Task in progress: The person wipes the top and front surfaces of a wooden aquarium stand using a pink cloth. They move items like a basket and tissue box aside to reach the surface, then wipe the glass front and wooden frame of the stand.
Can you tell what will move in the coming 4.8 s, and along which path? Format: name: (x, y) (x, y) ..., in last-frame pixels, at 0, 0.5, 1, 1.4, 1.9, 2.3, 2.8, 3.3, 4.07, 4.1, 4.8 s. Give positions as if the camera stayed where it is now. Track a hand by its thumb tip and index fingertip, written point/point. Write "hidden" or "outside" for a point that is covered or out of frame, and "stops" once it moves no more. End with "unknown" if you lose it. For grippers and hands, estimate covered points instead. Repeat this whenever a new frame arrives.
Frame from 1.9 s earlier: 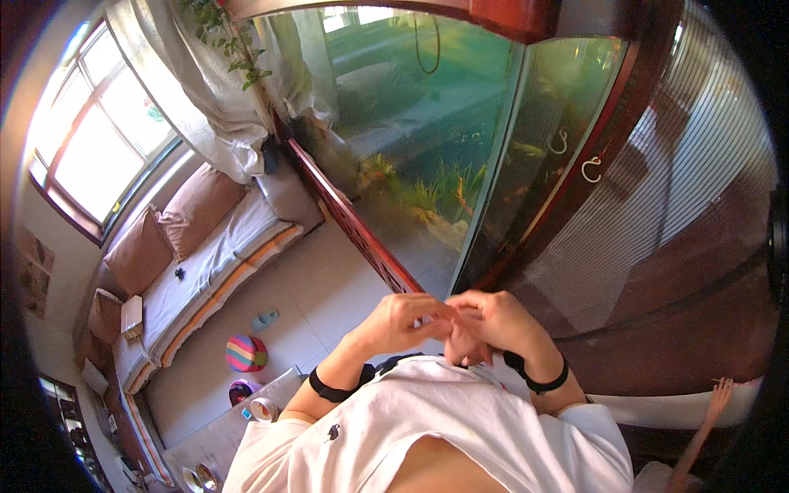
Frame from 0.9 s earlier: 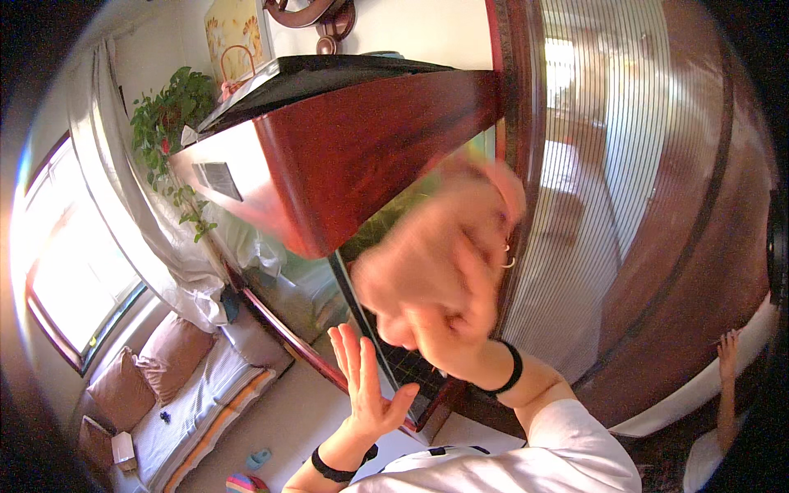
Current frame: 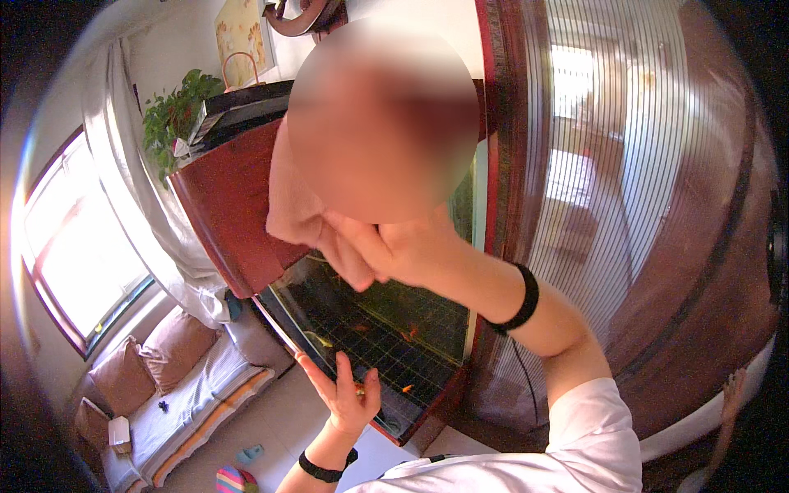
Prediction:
pink cloth: (314, 210) (450, 95) (352, 103) (336, 82) (408, 76) (416, 81) (377, 83) (263, 107) (468, 76) (468, 75) (243, 91)
left hand: (368, 371)/(338, 350) (372, 362)/(344, 341) (375, 368)/(361, 345) (227, 295)/(203, 255) (230, 166)/(237, 101) (190, 171)/(243, 112) (195, 170)/(238, 112) (204, 181)/(241, 114) (231, 166)/(240, 105) (234, 166)/(240, 104) (238, 228)/(198, 157)
right hand: (342, 201)/(331, 132) (448, 59)/(450, 55) (341, 71)/(345, 71) (312, 33)/(312, 50) (377, 64)/(395, 84) (379, 79)/(400, 83) (355, 90)/(349, 95) (282, 97)/(252, 112) (450, 67)/(456, 75) (448, 67)/(456, 74) (245, 66)/(246, 82)

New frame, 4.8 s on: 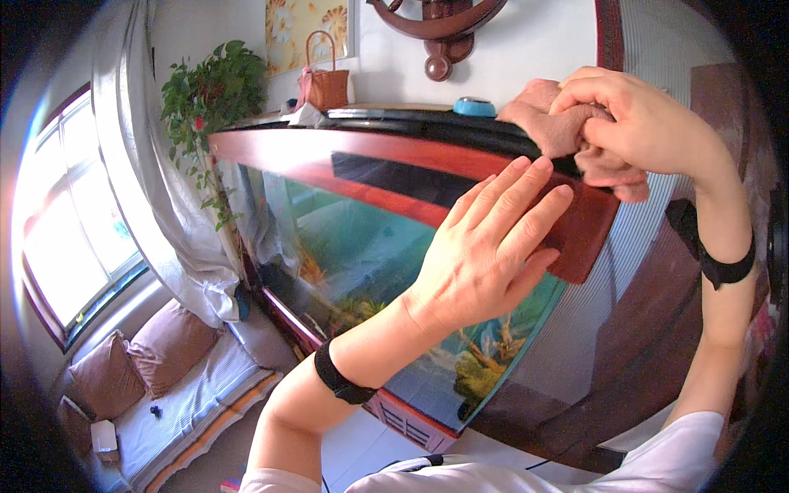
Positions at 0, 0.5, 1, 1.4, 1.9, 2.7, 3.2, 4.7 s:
pink cloth: (565, 133) (520, 128) (544, 117) (563, 106) (382, 121) (544, 98) (341, 106) (385, 94)
left hand: (542, 251)/(561, 184) (354, 280)/(345, 238) (319, 232)/(310, 196) (287, 131)/(280, 109) (281, 120)/(289, 112) (304, 132)/(296, 110) (308, 144)/(305, 120) (305, 137)/(295, 113)
right hand: (594, 127)/(568, 127) (555, 138)/(541, 115) (588, 132)/(558, 98) (623, 140)/(593, 85) (393, 153)/(382, 122) (528, 99)/(539, 103) (336, 109)/(337, 112) (392, 99)/(390, 86)

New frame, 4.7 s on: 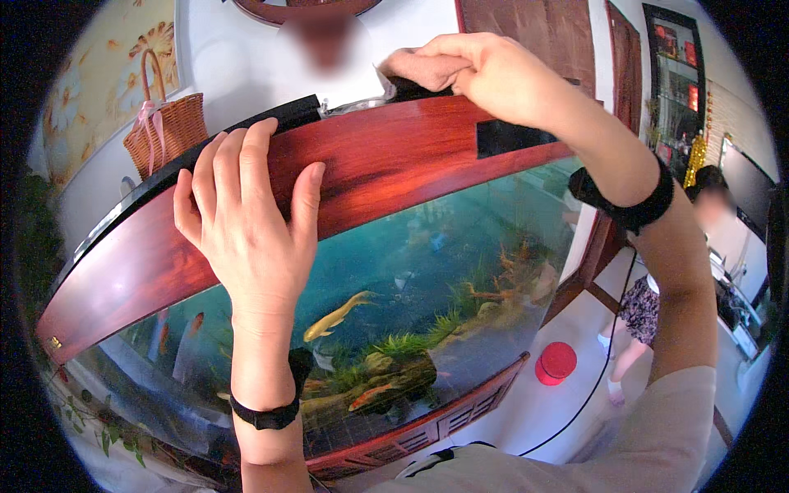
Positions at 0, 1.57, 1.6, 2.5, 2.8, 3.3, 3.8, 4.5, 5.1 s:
pink cloth: (423, 69) (579, 191) (580, 192) (486, 388) (483, 400) (197, 377) (357, 420) (369, 411) (381, 427)
left hand: (313, 162)/(266, 120) (294, 140)/(262, 99) (298, 142)/(266, 100) (494, 414)/(461, 391) (480, 413)/(468, 392) (252, 360)/(209, 347) (368, 431)/(359, 413) (378, 419)/(370, 400) (371, 441)/(380, 433)
right hand: (463, 70)/(427, 58) (589, 165)/(587, 166) (594, 170)/(588, 166) (498, 380)/(506, 396) (487, 395)/(487, 402) (528, 379)/(517, 376) (547, 409)/(537, 406) (586, 430)/(579, 428) (531, 464)/(526, 462)

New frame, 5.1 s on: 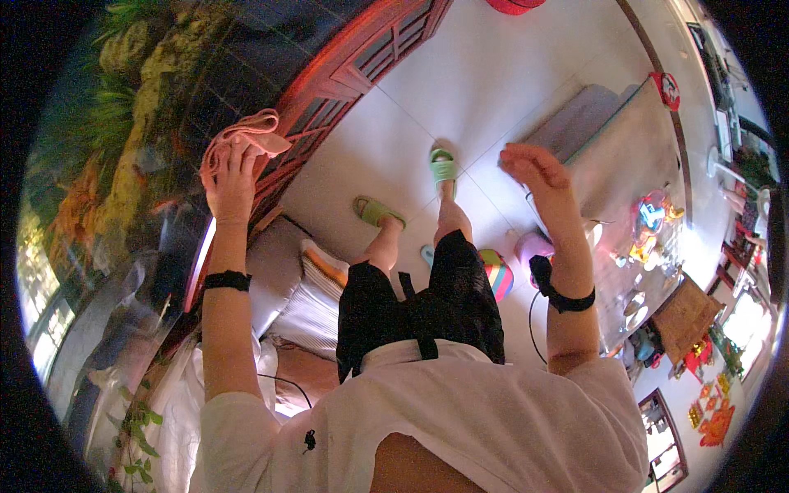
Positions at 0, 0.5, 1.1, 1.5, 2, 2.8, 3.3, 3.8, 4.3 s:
pink cloth: (244, 138) (233, 166) (254, 167) (274, 158) (297, 133) (259, 149) (251, 171) (177, 275) (169, 304)
left hand: (243, 168)/(248, 148) (241, 146)/(216, 154) (247, 153)/(238, 159) (275, 142)/(268, 139) (294, 149)/(299, 138) (270, 161)/(258, 152) (259, 175)/(243, 168) (238, 264)/(218, 281) (230, 275)/(220, 275)
right hand: (517, 163)/(506, 153) (480, 243)/(480, 244) (457, 201)/(456, 203) (454, 185)/(454, 187) (457, 166)/(456, 167) (451, 118)/(448, 118) (321, 168)/(303, 155) (190, 260)/(177, 280) (186, 284)/(178, 301)

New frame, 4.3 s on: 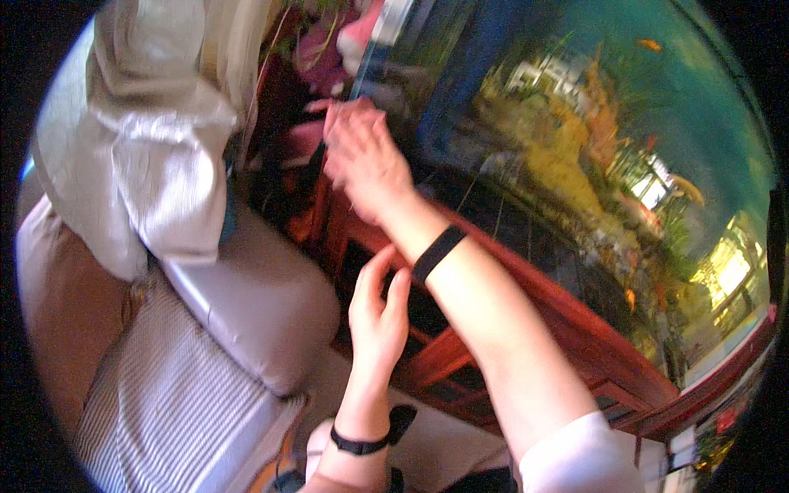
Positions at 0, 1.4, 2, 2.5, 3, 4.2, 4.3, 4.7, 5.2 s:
pink cloth: (351, 127) (579, 226) (647, 334) (579, 324) (629, 348) (550, 369) (556, 370) (582, 372) (582, 385)
left hand: (405, 274)/(395, 252) (424, 285)/(420, 270) (466, 317)/(466, 304) (531, 320)/(532, 307) (540, 318)/(542, 308) (556, 333)/(558, 334) (554, 328)/(558, 329) (575, 367)/(571, 353) (583, 364)/(580, 368)
right hand: (353, 177)/(341, 144) (554, 263)/(571, 216) (632, 326)/(660, 326) (561, 340)/(585, 318) (613, 346)/(633, 342) (558, 381)/(558, 362) (575, 371)/(569, 365) (616, 359)/(605, 354) (622, 360)/(606, 349)

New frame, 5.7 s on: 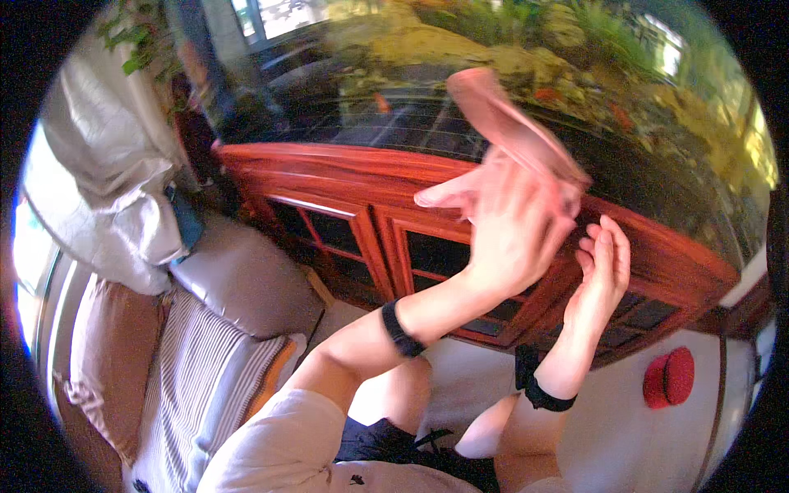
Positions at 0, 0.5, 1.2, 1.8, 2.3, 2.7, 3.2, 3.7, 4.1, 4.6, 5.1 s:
pink cloth: (518, 138) (399, 166) (239, 182) (420, 205) (507, 236) (414, 185) (563, 216) (366, 210) (363, 212) (320, 208) (295, 200)
left hand: (553, 224)/(553, 188) (410, 195)/(404, 167) (251, 163)/(247, 168) (477, 223)/(462, 202) (487, 263)/(505, 245) (455, 212)/(437, 178) (550, 249)/(563, 228) (377, 225)/(368, 192) (352, 218)/(350, 203) (344, 210)/(338, 207) (331, 216)/(321, 201)
right hand: (606, 233)/(605, 220) (555, 227)/(555, 217) (517, 216)/(529, 190) (518, 233)/(521, 207) (598, 231)/(605, 215) (613, 236)/(615, 222) (605, 234)/(606, 219) (532, 224)/(530, 214) (442, 213)/(439, 202) (312, 229)/(309, 224) (199, 251)/(190, 246)

